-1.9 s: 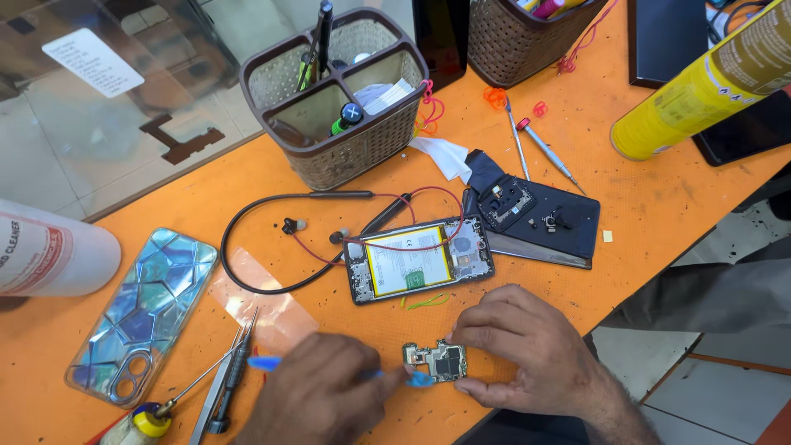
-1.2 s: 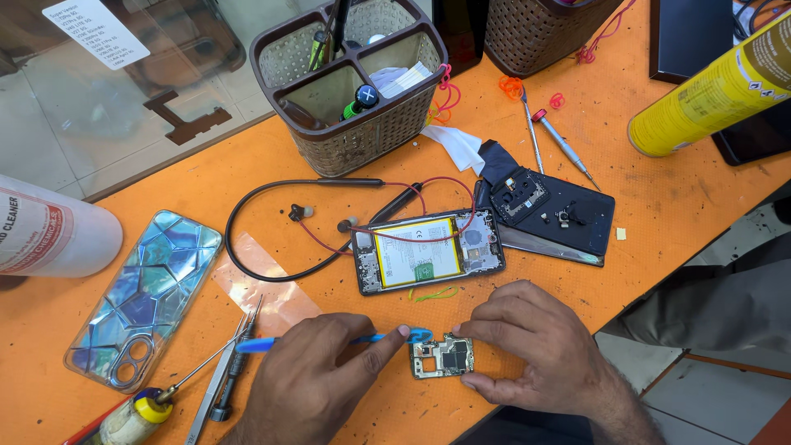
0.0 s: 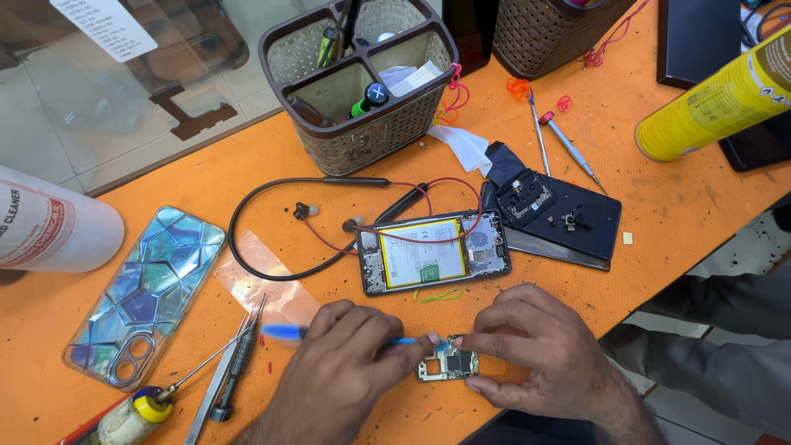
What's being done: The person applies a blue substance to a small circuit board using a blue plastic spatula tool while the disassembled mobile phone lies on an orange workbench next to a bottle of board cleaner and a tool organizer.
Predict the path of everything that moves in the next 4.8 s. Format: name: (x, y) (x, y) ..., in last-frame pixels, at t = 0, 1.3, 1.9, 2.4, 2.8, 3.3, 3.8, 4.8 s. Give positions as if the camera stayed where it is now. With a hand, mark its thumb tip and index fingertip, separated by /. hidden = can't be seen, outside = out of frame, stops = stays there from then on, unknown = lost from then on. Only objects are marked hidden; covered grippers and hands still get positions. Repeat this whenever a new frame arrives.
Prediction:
blue plastic brush tool: (356, 339) (358, 344) (340, 335) (337, 331) (343, 347) (350, 347) (362, 355) (374, 359)
left hand: (397, 371)/(428, 343) (399, 371)/(429, 344) (382, 361)/(415, 335) (377, 365)/(408, 338) (382, 384)/(414, 363) (383, 386)/(419, 364) (400, 398)/(428, 375) (422, 390)/(447, 365)

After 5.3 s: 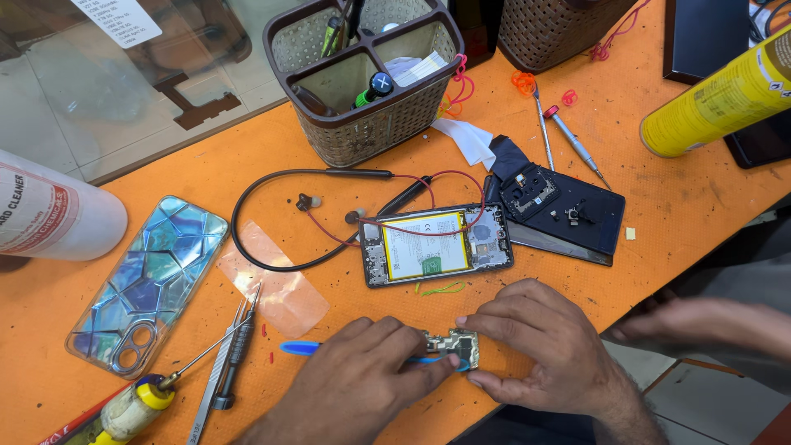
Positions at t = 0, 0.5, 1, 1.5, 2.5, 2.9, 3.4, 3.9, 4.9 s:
blue plastic brush tool: (374, 356) (359, 353) (360, 351) (368, 350) (387, 358) (385, 359) (378, 347) (361, 340) (384, 347)
left hand: (420, 388)/(446, 363) (394, 390)/(427, 367) (403, 384)/(433, 366) (404, 381)/(440, 360) (430, 392)/(455, 367) (431, 391)/(453, 364) (420, 387)/(445, 360) (417, 375)/(437, 347) (427, 372)/(451, 349)

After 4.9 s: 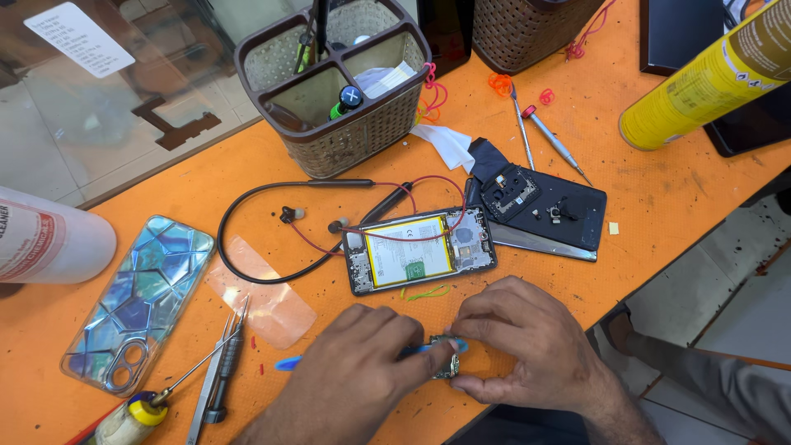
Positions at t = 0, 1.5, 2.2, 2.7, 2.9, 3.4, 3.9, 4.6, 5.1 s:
blue plastic brush tool: (372, 355) (356, 362) (370, 362) (370, 373) (365, 376) (365, 369) (372, 372) (365, 368) (370, 375)
left hand: (415, 377)/(438, 354) (400, 389)/(427, 361) (417, 382)/(440, 356) (421, 387)/(445, 359) (412, 396)/(437, 369) (420, 387)/(437, 361) stops

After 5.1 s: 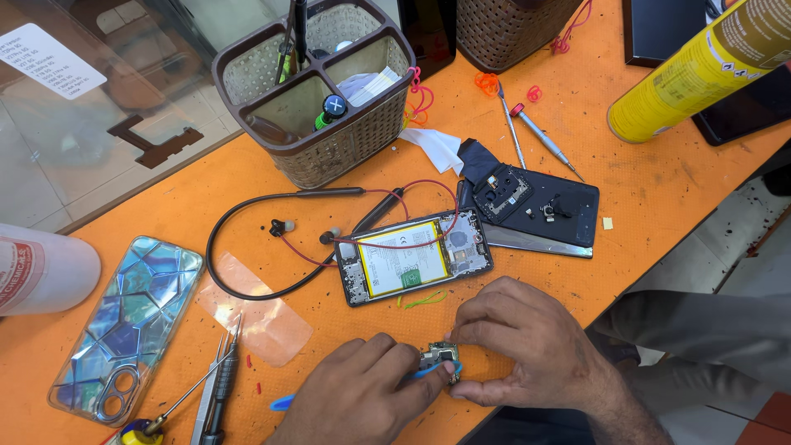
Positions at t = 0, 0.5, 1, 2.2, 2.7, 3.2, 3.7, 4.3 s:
blue plastic brush tool: (367, 386) (345, 385) (352, 372) (356, 372) (360, 379) (361, 386) (371, 377) (368, 395)
left hand: (422, 397)/(438, 375) (396, 405)/(425, 381) (393, 397)/(422, 374) (412, 399)/(430, 378) (414, 405)/(436, 378) (425, 398)/(440, 366) (437, 398)/(442, 361) (442, 406)/(452, 374)

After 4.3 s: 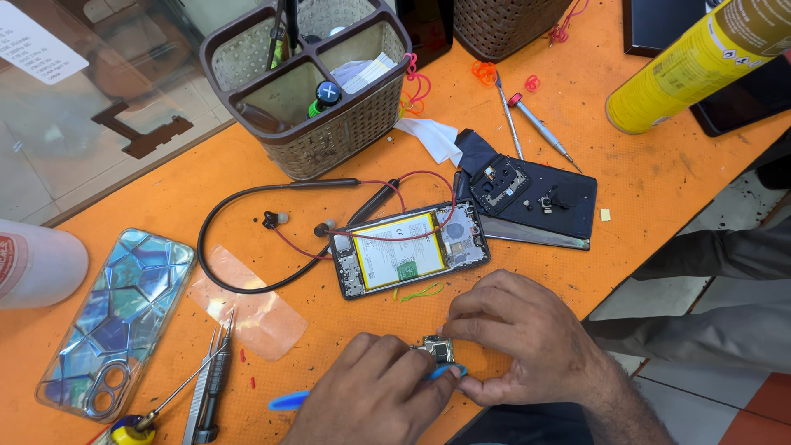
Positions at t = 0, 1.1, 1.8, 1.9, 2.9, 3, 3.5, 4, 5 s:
blue plastic brush tool: (367, 386) (374, 387) (358, 384) (341, 384) (305, 364) (330, 373) (303, 355) (319, 353) (350, 350)
left hand: (441, 396)/(451, 365) (441, 391)/(453, 359) (412, 403)/(438, 379) (396, 407)/(421, 382) (368, 384)/(392, 357) (378, 396)/(398, 368) (363, 369)/(384, 341) (369, 369)/(395, 343) (396, 373)/(419, 351)
right hand: (464, 379)/(452, 333) (463, 375)/(455, 331) (456, 382)/(453, 333) (452, 387)/(452, 332) (445, 378)/(452, 334) stops

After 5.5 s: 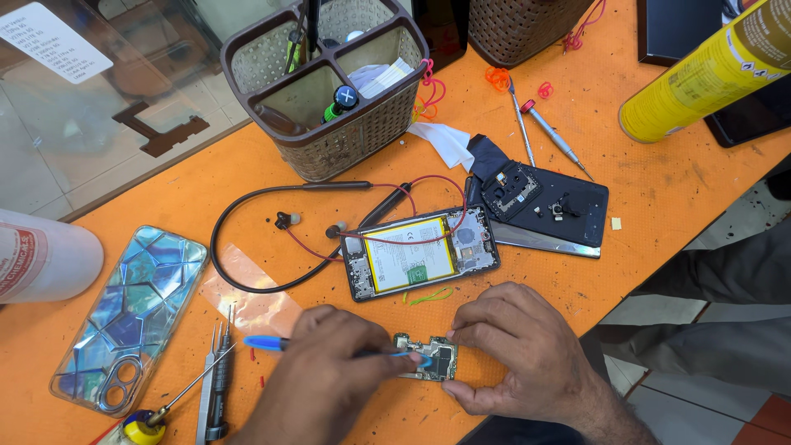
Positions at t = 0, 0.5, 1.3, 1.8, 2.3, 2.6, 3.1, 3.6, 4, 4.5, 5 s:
blue plastic brush tool: (339, 351) (333, 350) (323, 338) (337, 347) (310, 334) (308, 339) (335, 357) (323, 345) (354, 359) (347, 355) (365, 364)
left hand: (388, 377)/(413, 362) (378, 365)/(406, 349) (387, 356)/(401, 343) (375, 367)/(400, 351) (371, 354)/(392, 338) (373, 362)/(393, 340) (374, 374)/(400, 353) (388, 366)/(408, 343) (410, 379)/(426, 350) (410, 384)/(428, 360) (413, 393)/(430, 374)
right hand: (451, 382)/(461, 340) (457, 386)/(464, 343) (470, 363)/(468, 338) (454, 387)/(466, 345) (448, 387)/(462, 343) (447, 388)/(462, 343) (444, 388)/(462, 342) (444, 389)/(461, 344) (448, 389)/(464, 345) stops

